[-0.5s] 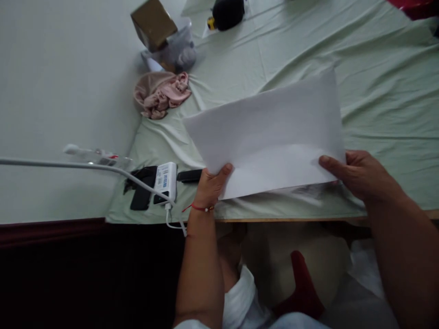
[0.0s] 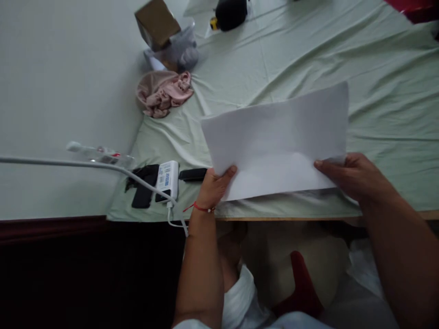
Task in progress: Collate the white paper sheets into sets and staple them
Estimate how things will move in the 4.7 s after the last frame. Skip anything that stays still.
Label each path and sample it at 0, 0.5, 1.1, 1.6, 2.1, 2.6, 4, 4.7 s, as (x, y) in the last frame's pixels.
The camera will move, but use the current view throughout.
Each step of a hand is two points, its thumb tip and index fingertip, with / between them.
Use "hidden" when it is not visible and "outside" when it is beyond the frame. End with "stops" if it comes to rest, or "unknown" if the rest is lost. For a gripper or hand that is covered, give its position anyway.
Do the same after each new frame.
stack of white paper sheets: (278, 146) (283, 138) (275, 132) (263, 148) (259, 146) (259, 145) (310, 135) (315, 126)
left hand: (239, 163)/(236, 165) (241, 161)/(228, 179) (187, 164)/(191, 166) (195, 171)/(196, 161) (197, 172)/(198, 162) (203, 173)/(205, 167) (255, 163)/(243, 172) (254, 153)/(242, 171)
right hand: (309, 167)/(321, 170) (305, 166)/(322, 168) (295, 160)/(314, 164) (279, 169)/(296, 174) (277, 167)/(290, 174) (274, 166)/(289, 173) (342, 149)/(349, 149) (343, 144)/(358, 144)

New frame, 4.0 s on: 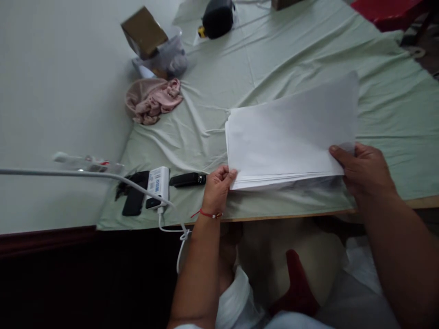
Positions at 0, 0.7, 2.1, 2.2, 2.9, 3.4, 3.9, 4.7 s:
stack of white paper sheets: (292, 137) (294, 128) (292, 128) (290, 129) (281, 120) (288, 142) (286, 145) (283, 132)
left hand: (241, 166)/(232, 175) (239, 156)/(231, 174) (219, 157)/(224, 163) (210, 153)/(224, 163) (228, 154)/(220, 156) (237, 158)/(228, 158) (238, 170)/(233, 165) (238, 160)/(232, 154)
right hand: (322, 149)/(329, 148) (320, 145)/(335, 144) (319, 150)/(336, 148) (319, 149)/(333, 146) (319, 142)/(332, 130) (310, 150)/(319, 138) (305, 152)/(314, 142) (312, 143)/(322, 146)

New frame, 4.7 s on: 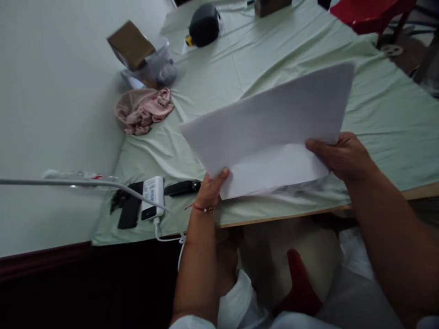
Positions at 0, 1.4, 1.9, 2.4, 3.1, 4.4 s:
stack of white paper sheets: (271, 135) (267, 131) (273, 127) (262, 127) (268, 124) (250, 137)
left hand: (231, 166)/(224, 160) (246, 182)/(228, 177) (247, 186)/(229, 180) (237, 185)/(220, 180) (238, 181)/(227, 178) (170, 187)/(171, 185)
right hand: (299, 145)/(310, 147) (296, 153)/(306, 151) (297, 157)/(304, 142) (295, 144)/(314, 159) (299, 138)/(318, 153) (271, 157)/(282, 154)

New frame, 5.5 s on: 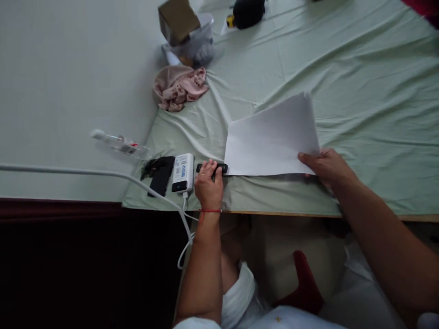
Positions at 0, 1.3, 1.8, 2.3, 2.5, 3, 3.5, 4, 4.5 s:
stack of white paper sheets: (273, 142) (336, 131) (346, 123) (339, 125) (334, 126) (322, 133) (319, 136) (313, 146) (318, 115)
left hand: (219, 167)/(221, 162) (279, 157)/(263, 165) (290, 153)/(264, 170) (252, 142)/(259, 160) (264, 148)/(259, 158) (265, 148)/(251, 161) (256, 144)/(254, 153) (272, 156)/(257, 158) (269, 150)/(249, 140)
right hand: (290, 155)/(300, 160) (363, 144)/(375, 146) (370, 138)/(386, 145) (364, 140)/(377, 145) (358, 141)/(370, 145) (352, 147)/(361, 145) (349, 148)/(359, 148) (355, 144)/(363, 146) (369, 142)/(379, 123)

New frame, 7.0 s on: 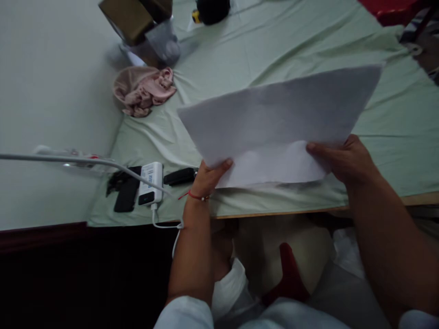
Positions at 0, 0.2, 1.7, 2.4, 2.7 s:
stack of white paper sheets: (274, 131) (271, 137) (273, 120) stops
left hand: (232, 158)/(225, 152) (230, 160)/(220, 153) (226, 152)/(219, 145) (248, 164)/(235, 169) (253, 170)/(235, 175)
right hand: (301, 148)/(311, 140) (300, 153)/(311, 145) (298, 148)/(308, 149) (304, 143)/(317, 142) (303, 139)/(314, 145)

